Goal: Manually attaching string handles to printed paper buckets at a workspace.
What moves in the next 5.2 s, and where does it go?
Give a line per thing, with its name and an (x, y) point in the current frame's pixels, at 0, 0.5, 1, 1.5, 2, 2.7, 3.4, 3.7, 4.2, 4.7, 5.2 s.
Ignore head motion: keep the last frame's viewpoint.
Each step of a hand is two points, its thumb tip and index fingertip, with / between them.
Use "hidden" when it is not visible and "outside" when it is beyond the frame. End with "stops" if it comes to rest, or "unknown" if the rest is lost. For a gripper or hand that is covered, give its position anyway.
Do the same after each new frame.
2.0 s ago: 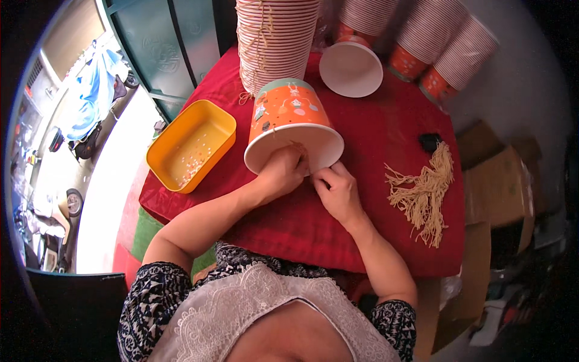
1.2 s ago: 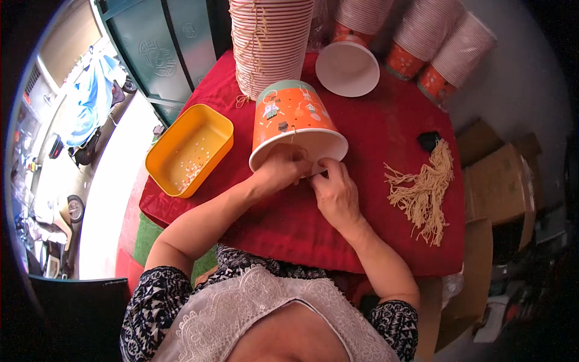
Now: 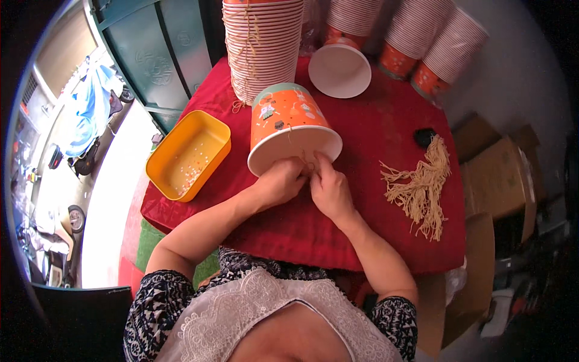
beige string handle: (299, 149) (295, 157) (304, 150) (313, 173) (292, 161) (295, 154) (295, 155) (296, 155) (299, 157) (294, 158) (298, 156)
right hand: (314, 173)/(317, 161) (327, 174)/(324, 175) (317, 170)/(314, 165) (345, 164)/(340, 160) (314, 183)/(313, 176) (310, 175)/(313, 172) (318, 172)/(319, 153) (313, 170)/(313, 159) (310, 179)/(314, 168) (311, 176)/(312, 172) (310, 172)/(311, 164)

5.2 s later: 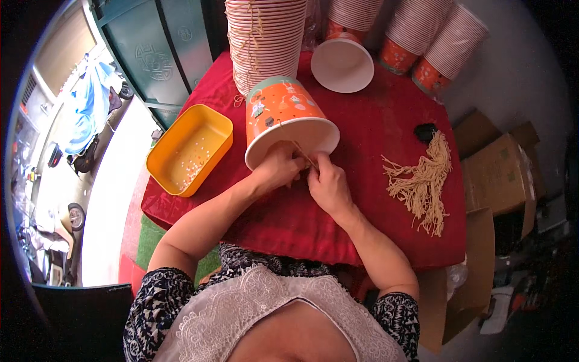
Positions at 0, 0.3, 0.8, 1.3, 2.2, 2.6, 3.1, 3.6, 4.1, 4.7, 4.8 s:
beige string handle: (299, 149) (300, 149) (301, 146) (299, 140) (293, 141) (293, 143) (292, 137) (287, 135) (286, 135) (278, 133) (278, 133)
left hand: (307, 161)/(304, 166) (308, 159)/(306, 161) (298, 162)/(303, 158) (299, 165)/(297, 161) (297, 169)/(296, 166) (296, 166)/(295, 165) (296, 166)/(295, 163) (296, 167)/(297, 165) (295, 166)/(293, 162) (288, 163)/(285, 160) (286, 166)/(284, 162)

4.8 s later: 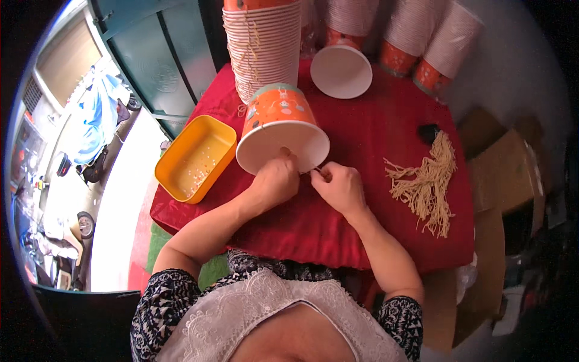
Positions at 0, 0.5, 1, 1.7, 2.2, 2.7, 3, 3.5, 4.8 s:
orange printed paper bucket: (282, 126) (322, 117) (315, 135) (150, 3) outside outside outside outside outside
beige string handle: (280, 141) (320, 169) (250, 107) (169, 42) outside outside outside (246, 2) hidden
left hand: (290, 172)/(287, 169) (289, 200)/(282, 204) (274, 172)/(290, 133) (157, 5)/(118, 12) outside outside outside outside outside
right hand: (315, 172)/(324, 172) (343, 146)/(338, 158) (324, 162)/(317, 174) (336, 158)/(326, 158) (341, 161)/(333, 163) (334, 166)/(329, 166) (330, 168)/(326, 168) (325, 173)/(322, 172) (324, 176)/(322, 177)

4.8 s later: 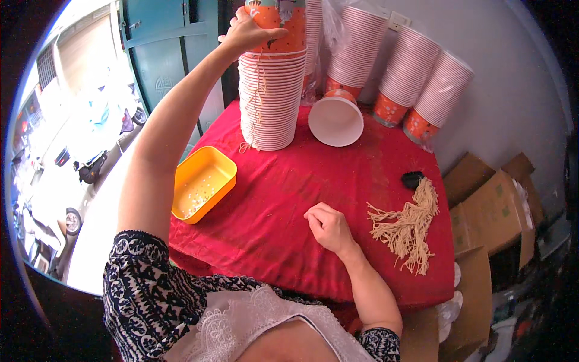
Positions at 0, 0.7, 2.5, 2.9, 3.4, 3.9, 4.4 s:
orange printed paper bucket: (336, 120) (336, 120) (353, 151) (341, 188) (337, 187) (343, 188) (354, 167)
short stack of nested orange buckets: (339, 94) (339, 94) (362, 120) (344, 150) (342, 148) (358, 140) (340, 110)
left hand: (285, 35)/(241, 11) (277, 41)/(234, 23) (336, 124)/(336, 118) (332, 169)/(334, 162) (318, 167)/(320, 155) (326, 140)/(322, 136) (311, 113)/(310, 111)
right hand: (311, 214)/(309, 215) (307, 214)/(305, 215) (361, 184)/(372, 181) (375, 183)/(379, 186) (376, 185)/(377, 187) (381, 195)/(383, 199) (386, 183)/(384, 188)

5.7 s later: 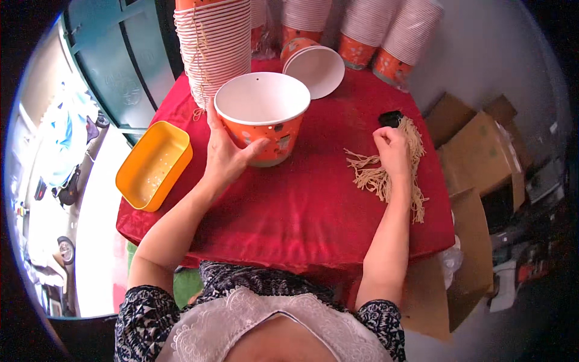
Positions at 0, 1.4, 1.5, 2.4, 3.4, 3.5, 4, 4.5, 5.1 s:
orange printed paper bucket: (262, 116) (255, 121) (255, 121) (255, 121) (255, 121) (255, 121) (255, 121) (255, 121) (257, 128)
beige string handle: hidden (291, 169) (287, 165) (281, 165) (289, 160) (289, 158) (287, 156) stops
left hand: (267, 140)/(212, 96) (277, 168)/(276, 154) (282, 173)/(280, 158) (248, 145)/(243, 144) (248, 156)/(251, 140) (243, 148)/(246, 135) (250, 134)/(253, 129) (266, 136)/(284, 132) (277, 143)/(285, 145)
right hand: (376, 134)/(377, 135) (295, 155)/(294, 136) (291, 157)/(290, 138) (284, 171)/(289, 173) (295, 169)/(299, 172) (295, 168)/(299, 170) (294, 164)/(299, 166) (291, 163)/(295, 164) unknown

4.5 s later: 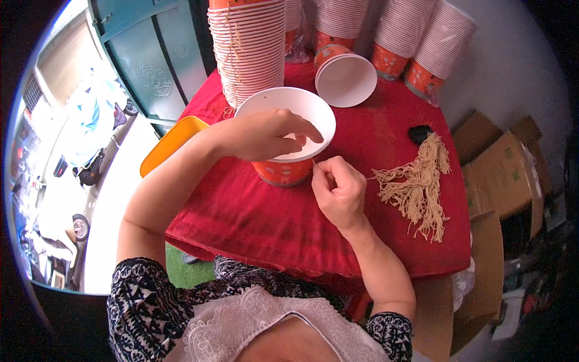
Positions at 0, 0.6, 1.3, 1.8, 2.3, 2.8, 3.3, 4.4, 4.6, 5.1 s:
orange printed paper bucket: (285, 134) (288, 134) (288, 132) (272, 118) (277, 130) (288, 129) (282, 132) (278, 133) (282, 132) (283, 132)
beige string handle: (314, 162) (313, 159) (316, 151) (369, 169) (358, 177) (361, 185) (366, 185) (365, 187) (365, 186) (341, 190)
left hand: (296, 141)/(313, 138) (306, 149)/(314, 151) (300, 141)/(296, 144) (305, 159)/(289, 156) (294, 170)/(284, 168) (299, 171)/(295, 172) (297, 165)/(297, 173) (302, 175)/(303, 176) (305, 180)/(305, 178) (309, 183)/(308, 179)

